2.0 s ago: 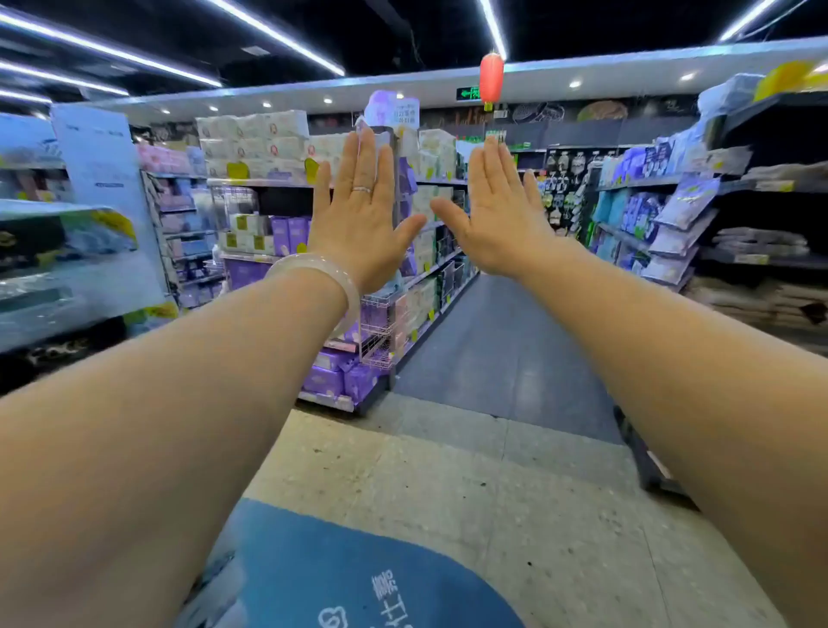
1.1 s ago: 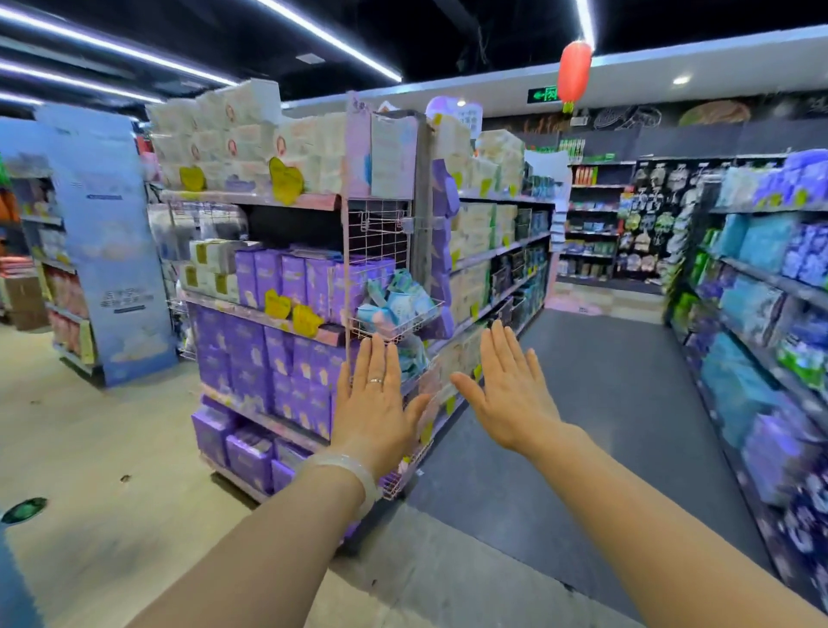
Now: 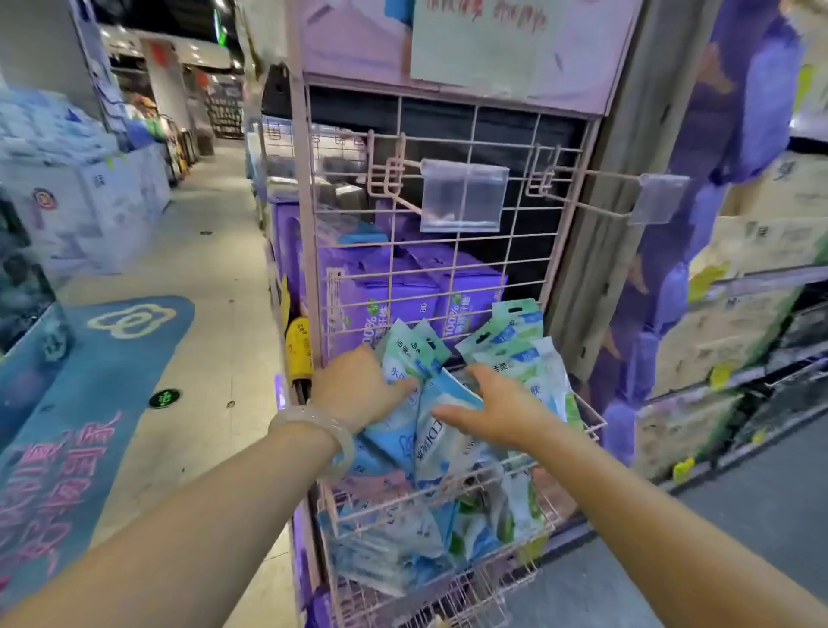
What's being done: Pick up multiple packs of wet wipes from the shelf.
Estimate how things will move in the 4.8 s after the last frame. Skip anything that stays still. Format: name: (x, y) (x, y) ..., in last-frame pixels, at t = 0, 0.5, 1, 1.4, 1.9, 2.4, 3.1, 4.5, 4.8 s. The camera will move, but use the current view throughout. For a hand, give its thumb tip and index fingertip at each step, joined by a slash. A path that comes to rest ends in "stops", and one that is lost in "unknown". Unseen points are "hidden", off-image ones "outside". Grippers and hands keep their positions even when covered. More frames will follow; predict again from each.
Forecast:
green and blue wipes pack: (395, 388) (399, 328) (467, 404) hidden hidden hidden hidden hidden hidden
green and blue wipes pack: hidden (514, 377) (538, 340) (457, 408) (420, 422) (423, 416) (482, 543) (477, 560) (438, 588)
white wipes pack with green leaves: hidden hidden hidden (579, 364) (545, 393) (571, 322) (541, 370) hidden hidden
large blue EDI wipes pack: (446, 427) (446, 427) (446, 427) (446, 427) (446, 427) (446, 427) (446, 427) (555, 377) (605, 393)
left hand: (416, 378)/(373, 365) (393, 329)/(378, 319) (441, 387)/(438, 381) (459, 372)/(446, 377) (408, 384)/(413, 389) (411, 376)/(413, 379) (480, 506)/(465, 493) (474, 522)/(448, 509) (429, 547)/(418, 543)
right hand: (430, 410)/(464, 368) (495, 358)/(499, 333) (540, 332)/(536, 327) (486, 350)/(481, 367) (521, 379)/(536, 339) (575, 309)/(562, 291) (543, 366)/(552, 343) (524, 417)/(538, 352) (447, 426)/(438, 371)

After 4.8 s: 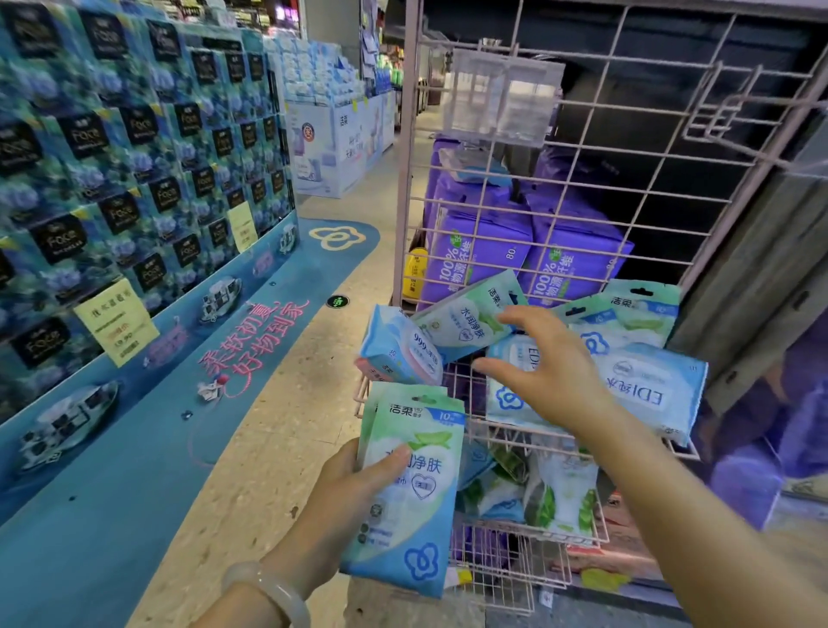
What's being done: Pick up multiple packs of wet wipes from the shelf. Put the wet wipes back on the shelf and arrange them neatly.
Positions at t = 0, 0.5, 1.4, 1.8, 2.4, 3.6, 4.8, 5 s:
green and blue wipes pack: (406, 492) (391, 464) (364, 428) (372, 429) (398, 374) hidden hidden hidden
green and blue wipes pack: (468, 319) (468, 319) (475, 300) (483, 267) (470, 381) (428, 311) (485, 303) (485, 303)
pink and blue wipes pack: (400, 350) (479, 297) (514, 386) (514, 386) (514, 386) (514, 386) (526, 314) (502, 303)
left hand: (410, 455)/(410, 452) (390, 435)/(395, 424) (366, 399)/(358, 389) (385, 421)/(355, 390) (341, 343)/(366, 358) (430, 337)/(419, 283) (503, 318)/(477, 312) (473, 298)/(473, 303)
right hand: (471, 365)/(493, 317) (457, 304)/(486, 241) (504, 251)/(513, 259) (529, 197)/(538, 201) (464, 294)/(478, 294) (431, 317)/(436, 299) (531, 361)/(545, 274) (571, 348)/(578, 236)

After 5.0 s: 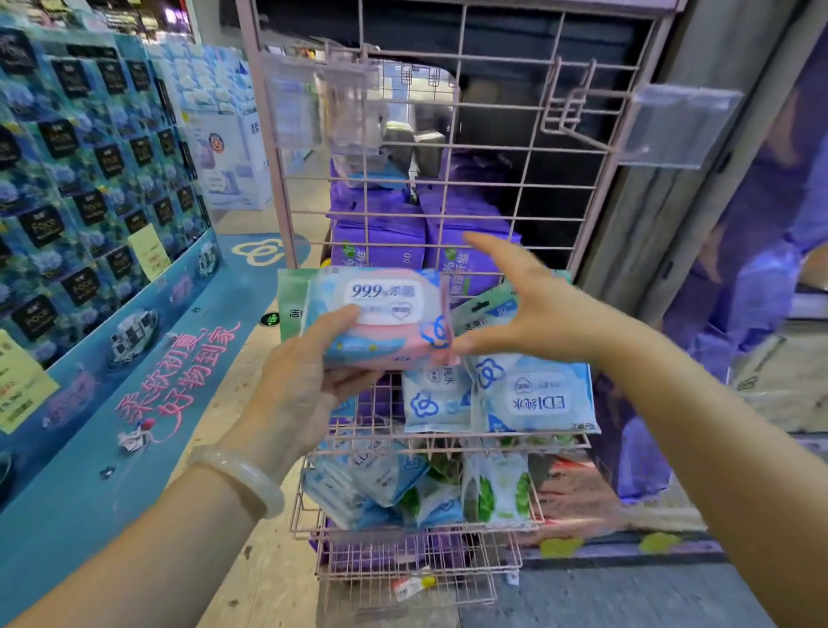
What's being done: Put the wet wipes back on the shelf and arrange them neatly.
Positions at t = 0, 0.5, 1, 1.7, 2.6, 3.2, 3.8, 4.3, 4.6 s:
green and blue wipes pack: (484, 311) (484, 311) (484, 311) hidden (524, 370) (557, 310) (548, 339) (369, 337) (303, 370)
white wipes pack with green leaves: (525, 333) (525, 333) (525, 333) (529, 375) (444, 319) (418, 321) (465, 335) (236, 369) (201, 384)
large blue EDI wipes pack: (536, 392) (523, 355) (449, 352) (433, 376) stops
pink and blue wipes pack: (378, 317) (329, 401) (374, 384) (468, 318) (507, 324) stops
left hand: (360, 312)/(363, 317) (315, 386)/(317, 389) (354, 373)/(354, 377) (445, 299)/(407, 321) (456, 315)/(429, 288) (429, 319)/(403, 296) (474, 326)/(457, 310) (201, 331)/(214, 363) (169, 345)/(181, 377)
right hand: (454, 353)/(458, 236) (525, 400)/(527, 316) (455, 359)/(481, 326) (527, 348)/(544, 358) (529, 304)/(526, 310) (541, 330)/(562, 322) (546, 328)/(559, 317) (369, 327)/(387, 313) (308, 374)/(331, 351)

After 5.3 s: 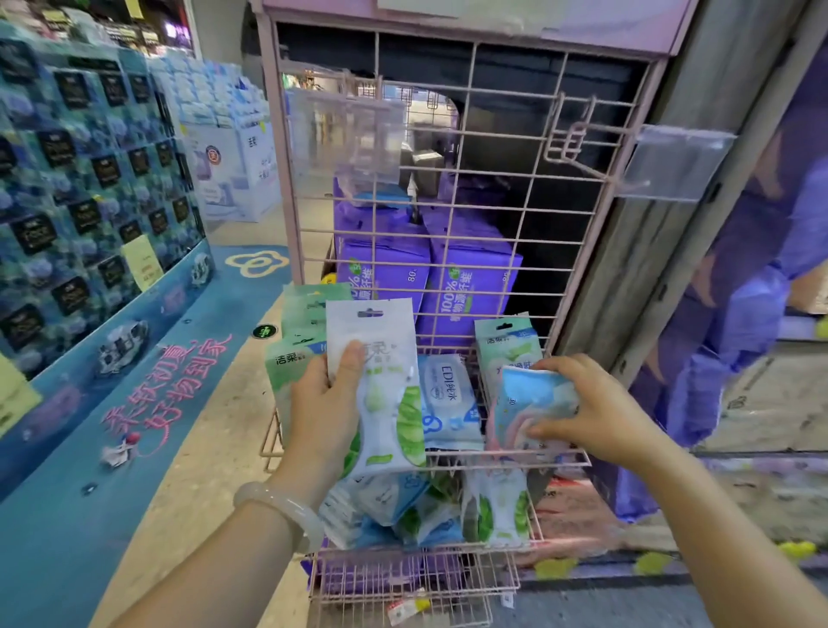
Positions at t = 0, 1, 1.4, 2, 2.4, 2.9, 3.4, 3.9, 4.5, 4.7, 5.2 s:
green and blue wipes pack: (507, 356) (520, 385) (537, 312) (307, 394) (302, 408) stops
white wipes pack with green leaves: (376, 388) (378, 399) (268, 411) (206, 422) (437, 368) (511, 351) (516, 415) stops
pink and blue wipes pack: (533, 412) (441, 364) stops
white wipes pack with green leaves: (495, 508) (495, 508) (495, 508) (495, 508) (495, 508) (495, 508) (495, 508) (507, 496) (453, 569) (455, 584) (457, 594)
left hand: (355, 341)/(366, 349) (347, 351)/(366, 360) (219, 377)/(237, 399) (145, 389)/(170, 417) (407, 325)/(426, 334) (425, 378)/(451, 395) (446, 531)/(449, 518) (439, 531)/(448, 514) (459, 584)/(447, 547) (461, 603)/(457, 568) (448, 577)/(456, 569)
right hand: (525, 430)/(527, 362) (493, 375)/(534, 356) (528, 316)/(550, 309) (324, 390)/(343, 378) (443, 377)/(442, 362) (519, 355)/(541, 363) (540, 517)/(540, 513) (512, 496)/(510, 495) (517, 518)/(519, 517) (506, 492)/(518, 484) (501, 482)/(506, 481)

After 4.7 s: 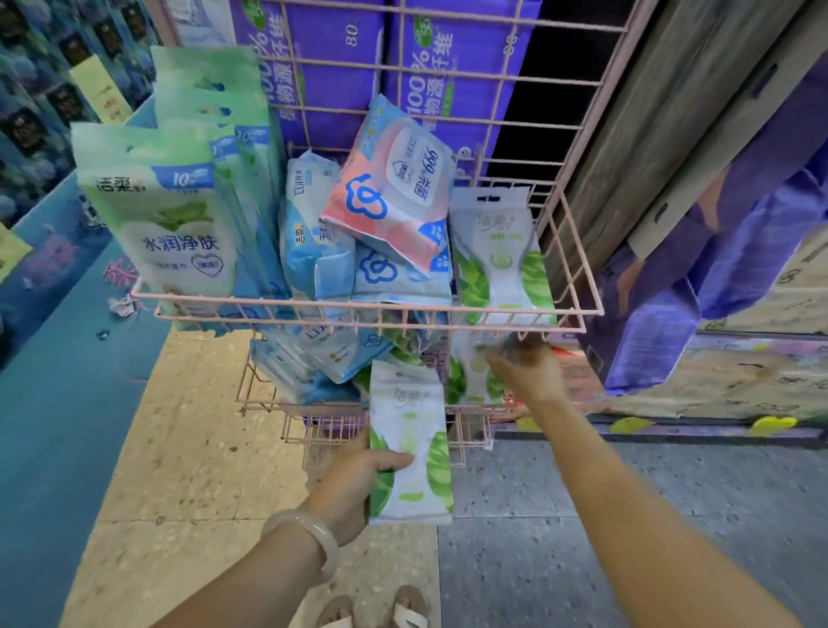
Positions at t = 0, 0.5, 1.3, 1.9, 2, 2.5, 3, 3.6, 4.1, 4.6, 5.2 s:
white wipes pack with green leaves: (501, 262) (501, 262) (501, 262) (501, 262) (501, 262) (501, 262) (501, 262) (497, 241) (519, 249) (513, 197) (515, 86)
white wipes pack with green leaves: (474, 369) (467, 367) (365, 483) (340, 482) (337, 475) (365, 463) hidden hidden hidden hidden hidden
white wipes pack with green leaves: hidden hidden (405, 351) (388, 446) (386, 443) (466, 431) (396, 485) (395, 435) (425, 370) (431, 329) (473, 293)
left hand: (413, 460)/(414, 428) (402, 436)/(413, 429) (371, 484)/(366, 459) (335, 436)/(384, 447) (340, 432)/(386, 441) (361, 443)/(363, 430) (416, 516)/(408, 461) (387, 518)/(411, 386) (435, 445)/(444, 344) (443, 383)/(442, 305) (490, 336)/(461, 261)
right hand: (483, 358)/(498, 351) (481, 347)/(486, 347) (401, 352)/(428, 324) (390, 524)/(392, 480) (372, 520)/(382, 482) (473, 467)/(483, 438) (410, 511)/(391, 490) (459, 291)/(527, 209) (504, 223)/(533, 197) (498, 204)/(545, 181) (567, 134)/(525, 193)

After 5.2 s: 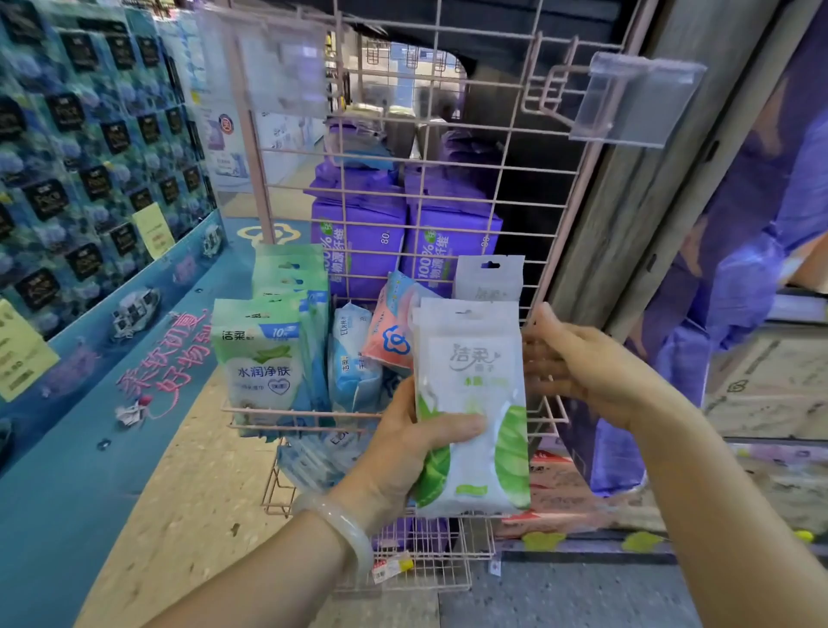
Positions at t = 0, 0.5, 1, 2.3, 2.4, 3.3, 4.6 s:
white wipes pack with green leaves: (471, 408) (510, 358) (520, 350) (520, 359) stops
white wipes pack with green leaves: (403, 469) (403, 469) (403, 469) (403, 469) (403, 469) (373, 457) (383, 450)
small blue EDI wipes pack: (355, 450) (355, 450) (355, 450) (355, 450) (355, 450) (319, 590) hidden
small blue EDI wipes pack: hidden hidden hidden (311, 454) (311, 454) (311, 454) (267, 576)
small blue EDI wipes pack: hidden hidden hidden hidden hidden (290, 477) (313, 461)
left hand: (484, 438)/(461, 383) (517, 344)/(485, 314) (517, 336)/(506, 282) (332, 494)/(323, 484) (329, 472)/(323, 464) (328, 584)/(328, 556) (262, 553)/(272, 541)
right hand: (523, 307)/(503, 335) (507, 360)/(504, 319) (520, 332)/(543, 283) (425, 482)/(435, 472) (381, 462)/(402, 440) (395, 486)/(402, 476) (328, 480)/(342, 488)

